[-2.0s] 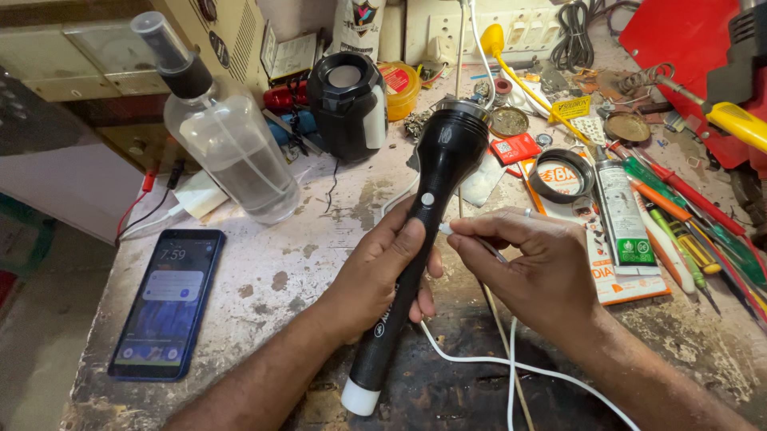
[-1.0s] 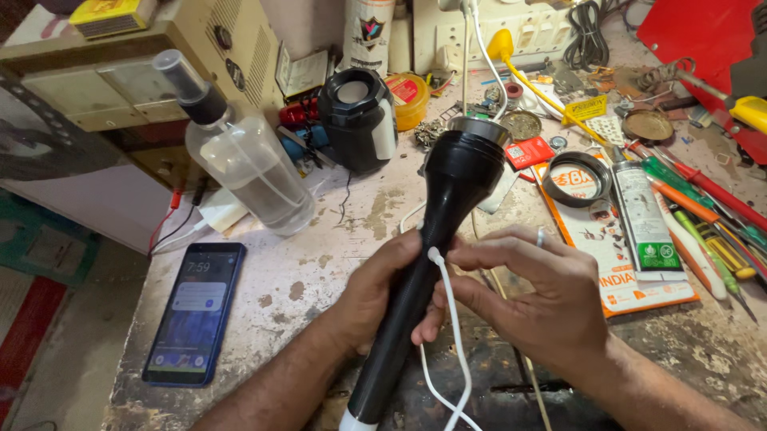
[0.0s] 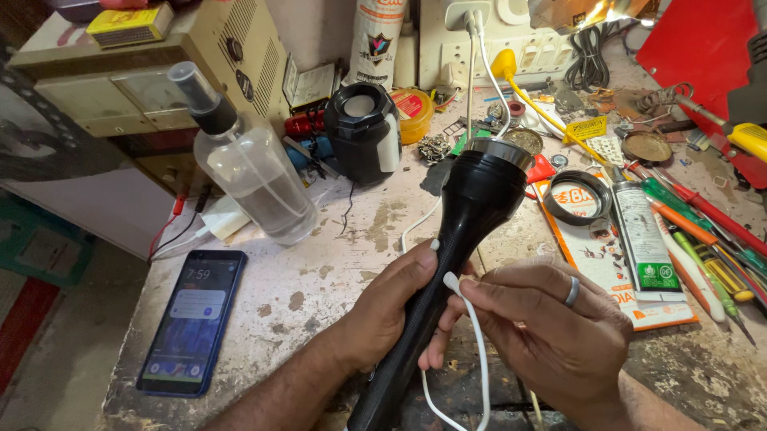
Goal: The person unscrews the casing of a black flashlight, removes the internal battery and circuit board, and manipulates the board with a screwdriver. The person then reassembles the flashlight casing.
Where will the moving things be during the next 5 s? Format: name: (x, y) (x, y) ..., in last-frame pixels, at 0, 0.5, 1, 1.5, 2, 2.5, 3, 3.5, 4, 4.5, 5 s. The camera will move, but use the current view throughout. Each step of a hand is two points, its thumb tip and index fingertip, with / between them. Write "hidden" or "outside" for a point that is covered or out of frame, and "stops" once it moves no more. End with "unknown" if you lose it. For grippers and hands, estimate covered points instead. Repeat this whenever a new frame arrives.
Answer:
black flashlight: (434, 287) (435, 287) (398, 261) (399, 271) (393, 272) (382, 267) (384, 239) (430, 206) (440, 223) (475, 239) (508, 279)
white charging cable: (484, 365) (479, 362) (498, 352) (487, 363) (480, 367) (466, 371) (473, 390) (497, 352) (339, 355) (414, 349) (371, 274)
left hand: (425, 250)/(465, 272) (426, 251)/(466, 272) (407, 230)/(415, 224) (406, 231)/(420, 234) (400, 228)/(414, 233) (379, 220)/(405, 229) (369, 192)/(423, 198) (421, 152)/(447, 168) (482, 185)/(470, 177) (487, 186)/(511, 198) (524, 228)/(516, 249)
right hand: (469, 290)/(472, 281) (466, 294)/(474, 282) (490, 238)/(468, 217) (435, 267)/(437, 239) (441, 263)/(432, 241) (449, 256)/(441, 212) (379, 226)/(372, 253) (529, 250)/(488, 235) outside/(343, 416) outside/(403, 382) (622, 392)/(613, 373)

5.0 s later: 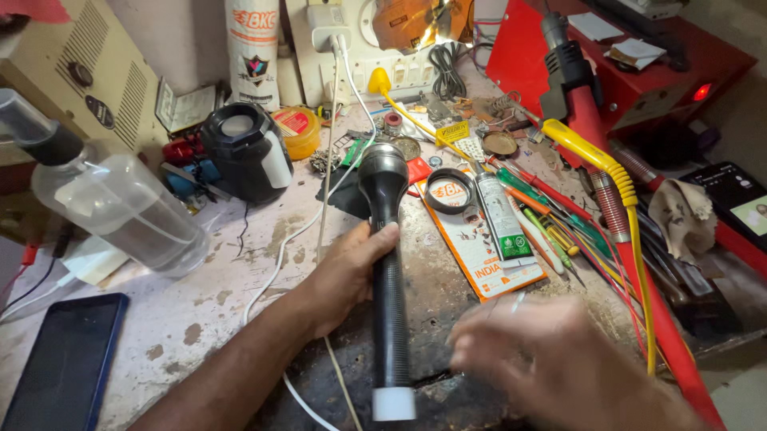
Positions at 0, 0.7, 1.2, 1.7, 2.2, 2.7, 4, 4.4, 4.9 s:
black flashlight: (387, 275) (389, 277) (379, 290) (365, 286) (375, 280) (375, 284) stops
green-handled screwdriver: (587, 227) hidden hidden (551, 197) (450, 195) (393, 221) (387, 225) (371, 221) (367, 237)
left hand: (392, 228)/(392, 247) (388, 262)/(324, 199) (379, 283)/(296, 198) (360, 266)/(363, 219) (365, 274)/(363, 220) (372, 280)/(367, 238) stops
right hand: (473, 352)/(468, 338) (593, 242)/(590, 238) (590, 246)/(591, 234) (556, 212)/(557, 189) (457, 202)/(474, 151) (391, 240)/(416, 192) (396, 226)/(396, 193) (380, 230)/(388, 204) (381, 232)/(384, 204)

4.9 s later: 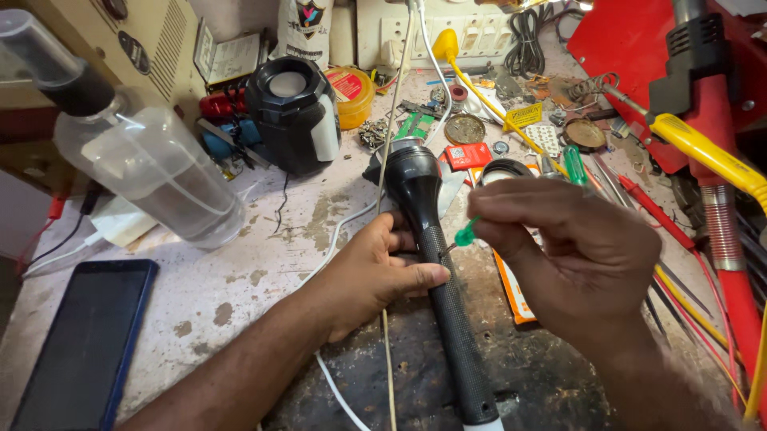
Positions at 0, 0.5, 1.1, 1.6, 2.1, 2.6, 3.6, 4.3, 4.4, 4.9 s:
black flashlight: (442, 281) (445, 286) (445, 288) (447, 288) (448, 286) (448, 289) (443, 285) (442, 282) (441, 279) (431, 265)
green-handled screwdriver: (466, 235) (476, 229) (468, 238) (474, 237) (476, 234) (480, 221) (570, 401) (530, 429) (527, 419) (529, 381)
left hand: (442, 269)/(430, 228) (441, 266)/(433, 230) (440, 269)/(432, 227) (440, 271)/(431, 230) (442, 271)/(431, 230) (442, 275)/(431, 231) (440, 272)/(430, 231) (441, 270)/(431, 230) (440, 266)/(430, 228) (431, 248)/(424, 221)
right hand: (479, 228)/(492, 196) (480, 223)/(486, 185) (482, 233)/(485, 187) (488, 227)/(490, 199) (489, 224)/(495, 188) (485, 226)/(492, 183) (580, 406)/(627, 361) (581, 426)/(583, 387) (559, 421)/(556, 388) (532, 375)/(555, 346)

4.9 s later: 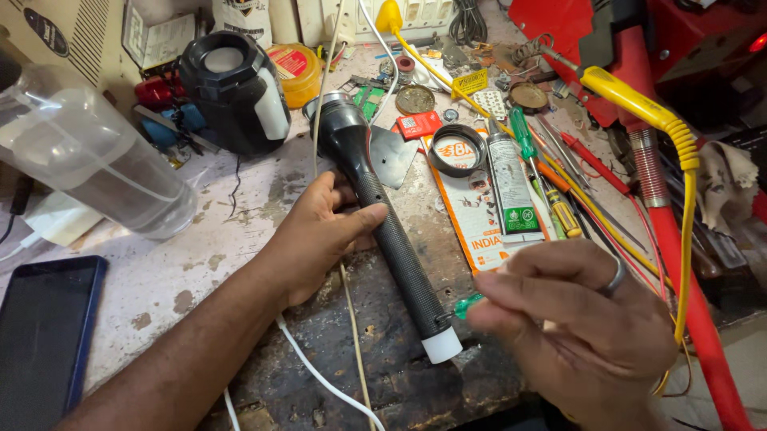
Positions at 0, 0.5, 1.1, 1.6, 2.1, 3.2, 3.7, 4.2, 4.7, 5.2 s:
green-handled screwdriver: (469, 308) (451, 317) (459, 310) (460, 308) (459, 306) (457, 306) (459, 304) (460, 288) (457, 294) (472, 268)
right hand: (472, 303)/(488, 271) (480, 352)/(475, 308) (474, 318)/(472, 283) (475, 316)/(471, 289) (483, 311)/(473, 283) (476, 325)/(478, 282) (463, 317)/(463, 273) (473, 304)/(459, 256) (470, 303)/(458, 267) (475, 278)/(484, 198)

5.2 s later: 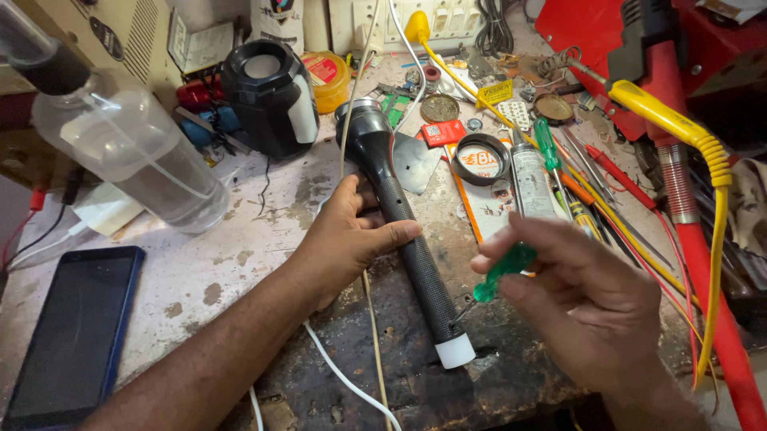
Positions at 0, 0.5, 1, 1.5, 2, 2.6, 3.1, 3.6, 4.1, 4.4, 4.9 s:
black flashlight: (405, 230) (411, 235) (436, 230) (452, 237) (459, 246) (405, 216) (401, 209) (408, 209) (437, 193) (458, 163) (503, 137)
green-handled screwdriver: (495, 280) (578, 184) (594, 186) (620, 186) (637, 177) (601, 196) (576, 209) stops
beige cable: (343, 164) (343, 164) (343, 164) (343, 164) (343, 164) (343, 164) (343, 164) (379, 307) (321, 305) (302, 310) (327, 305)
left hand: (414, 226)/(388, 183) (439, 226)/(352, 159) (455, 222)/(401, 142) (477, 220)/(434, 140) (477, 233)/(443, 154) (431, 188)/(381, 129) (422, 188)/(365, 141) (391, 162)/(367, 154) (330, 217)/(317, 184) (303, 196)/(305, 188) (339, 209)/(333, 197)
right hand: (498, 290)/(510, 211) (599, 184)/(629, 165) (611, 186)/(645, 167) (639, 179)/(674, 170) (629, 179)/(641, 169) (590, 194)/(589, 181) (475, 242)/(472, 216) (431, 282)/(436, 211) (492, 278)/(463, 209) (481, 286)/(458, 192) (409, 255)/(417, 191)

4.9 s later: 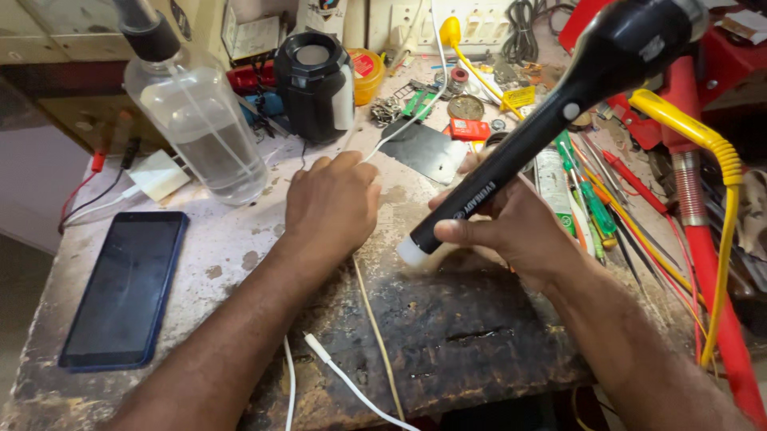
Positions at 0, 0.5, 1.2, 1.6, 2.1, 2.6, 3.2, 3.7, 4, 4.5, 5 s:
black flashlight: (539, 129) (546, 151) (543, 168) (576, 153) (555, 109) (510, 127) (466, 122) (456, 142) (458, 144) (446, 120) (443, 119)
beige cable: (360, 275) (400, 154) stops
left hand: (377, 189)/(371, 178) (424, 211)/(434, 164) (407, 211)/(391, 138) (441, 218)/(443, 144) (454, 238)/(456, 213) (469, 262)/(471, 232) (463, 222)/(454, 209) (459, 222)/(448, 205) (456, 220)/(452, 205) (449, 205)/(441, 189) (446, 204)/(447, 184)
right hand: (443, 232)/(452, 176) (459, 178)/(459, 156) (537, 168)/(540, 149) (560, 157)/(562, 138) (600, 32)/(581, 81) (496, 121)/(503, 79) (462, 195)/(449, 151) (457, 200)/(444, 162) (461, 198)/(444, 167) (455, 233)/(452, 128) (456, 217)/(456, 123)

